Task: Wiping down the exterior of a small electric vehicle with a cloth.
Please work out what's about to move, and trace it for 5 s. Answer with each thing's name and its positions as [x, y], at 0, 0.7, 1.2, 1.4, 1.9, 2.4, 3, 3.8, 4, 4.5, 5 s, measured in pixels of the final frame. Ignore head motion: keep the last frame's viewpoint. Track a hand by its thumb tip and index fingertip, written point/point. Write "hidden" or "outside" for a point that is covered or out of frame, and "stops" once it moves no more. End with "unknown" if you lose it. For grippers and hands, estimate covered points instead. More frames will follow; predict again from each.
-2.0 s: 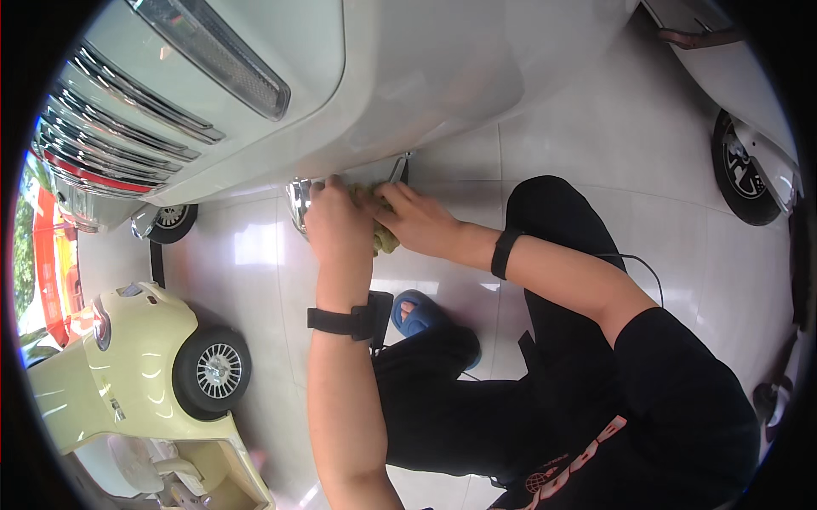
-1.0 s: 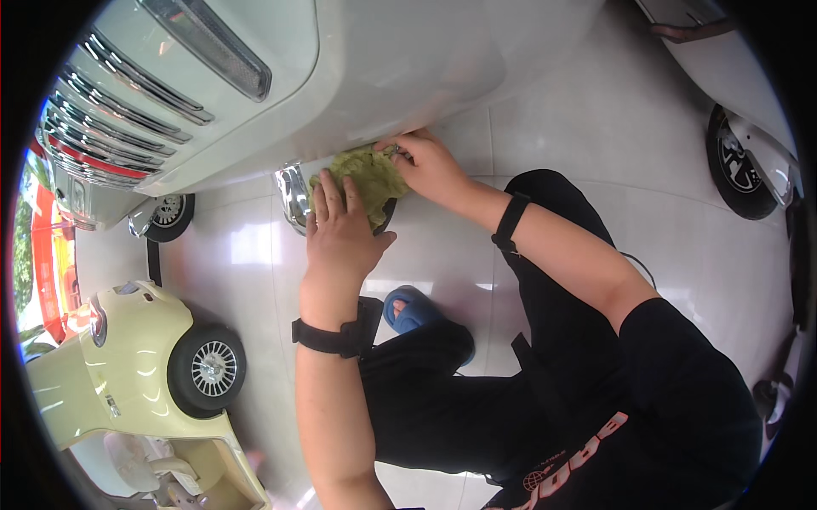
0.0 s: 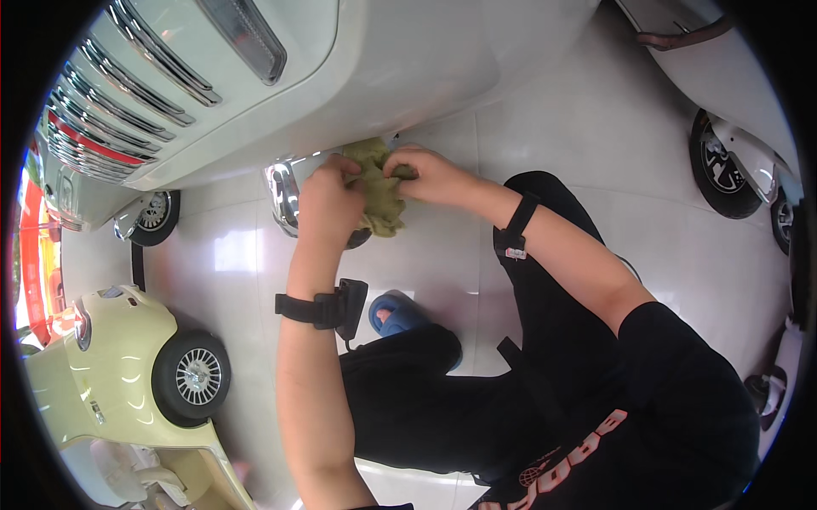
green cleaning cloth: [375, 189] [408, 161] [424, 164] [420, 171] [422, 187] [426, 208] [427, 185] [409, 188] [409, 196] [381, 181] [391, 172]
left hand: [354, 182]/[347, 170] [366, 164]/[374, 152] [389, 153]/[379, 141] [387, 162]/[374, 148] [416, 172]/[406, 164] [400, 152]/[379, 145] [436, 172]/[423, 168] [403, 177]/[393, 162] [399, 182]/[395, 184] [370, 163]/[378, 153] [375, 162]/[376, 143]
right hand: [396, 188]/[388, 172] [434, 141]/[427, 144] [448, 125]/[442, 133] [451, 132]/[449, 121] [443, 189]/[427, 159] [432, 198]/[421, 197] [430, 161]/[412, 158] [420, 166]/[408, 171] [414, 174]/[399, 166] [411, 195]/[390, 187] [405, 175]/[391, 159]

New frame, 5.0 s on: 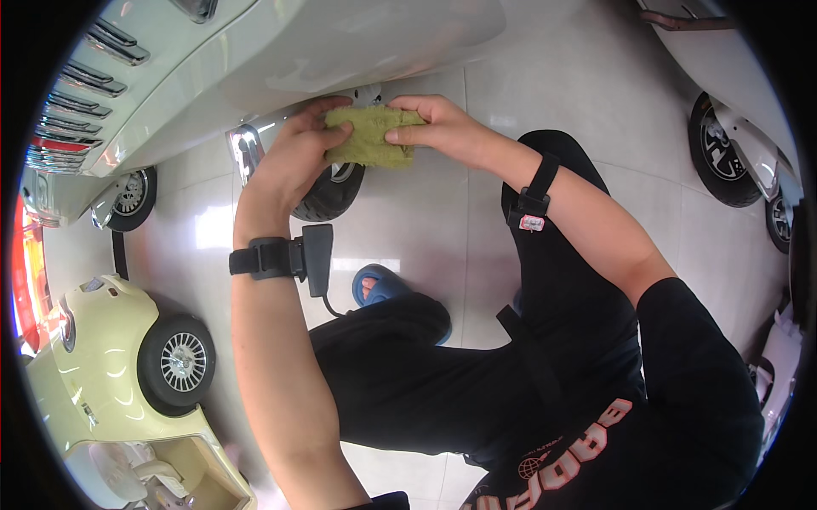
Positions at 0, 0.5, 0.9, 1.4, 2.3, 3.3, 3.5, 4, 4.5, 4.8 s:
green cleaning cloth: [370, 135] [383, 117] [354, 146] [314, 146] [304, 157] [229, 186] [236, 185] [220, 191] [232, 192] [220, 180]
left hand: [352, 124]/[354, 104] [362, 109]/[355, 119] [330, 188]/[337, 165] [245, 181]/[246, 165] [303, 169]/[286, 121] [215, 198]/[212, 172] [215, 194]/[209, 171] [217, 209]/[199, 164] [227, 209]/[218, 198] [240, 190]/[233, 188]
right hand: [385, 138]/[371, 121] [386, 124]/[372, 108] [345, 162]/[343, 122] [328, 146]/[319, 125] [327, 151]/[299, 134] [249, 175]/[228, 169] [244, 169]/[220, 166] [259, 186]/[242, 191] [255, 184]/[239, 186] [258, 177]/[225, 175]

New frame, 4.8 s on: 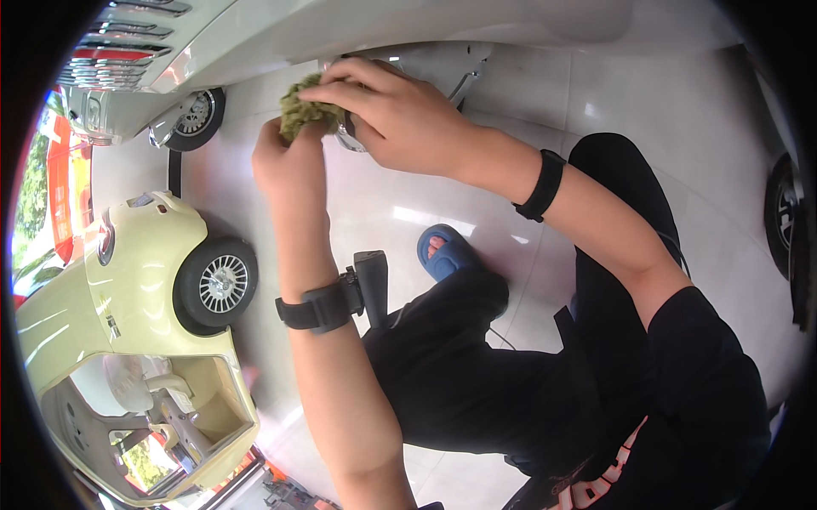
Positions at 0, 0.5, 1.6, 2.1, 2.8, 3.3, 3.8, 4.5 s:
green cleaning cloth: [308, 110] [325, 116] [392, 61] [395, 104] [458, 92] [464, 163] hidden hidden
left hand: [329, 125]/[319, 121] [325, 120]/[303, 104] [375, 63]/[366, 43] [377, 115]/[374, 96] [433, 100]/[436, 86] [438, 153]/[448, 142] [494, 101]/[502, 87] [476, 110]/[481, 93]
right hand: [354, 114]/[316, 105] [358, 116]/[323, 98] [418, 63]/[403, 47] [420, 116]/[412, 107] [460, 109]/[457, 82] [451, 163]/[444, 142] [488, 98]/[491, 82] [472, 98]/[468, 93]

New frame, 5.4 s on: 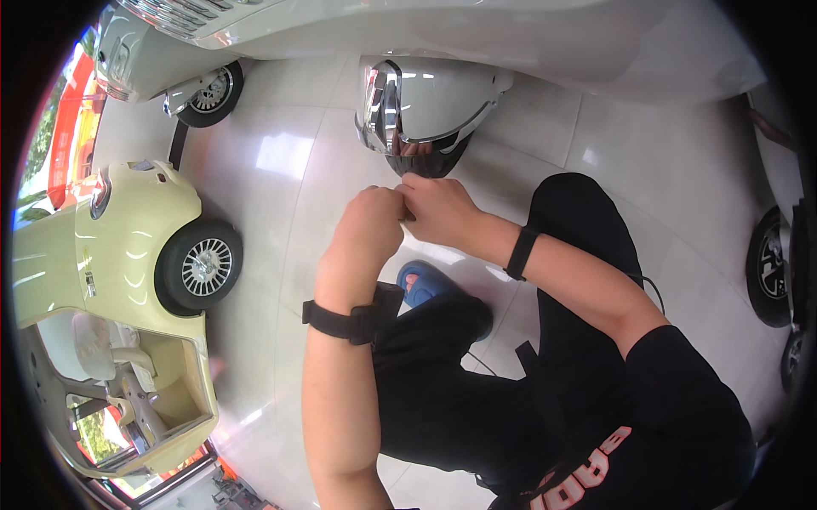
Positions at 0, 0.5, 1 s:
left hand: [387, 209]/[396, 205] [411, 164]/[411, 154] [436, 208]/[427, 178]
right hand: [404, 204]/[404, 198] [434, 186]/[422, 171] [446, 198]/[437, 183]

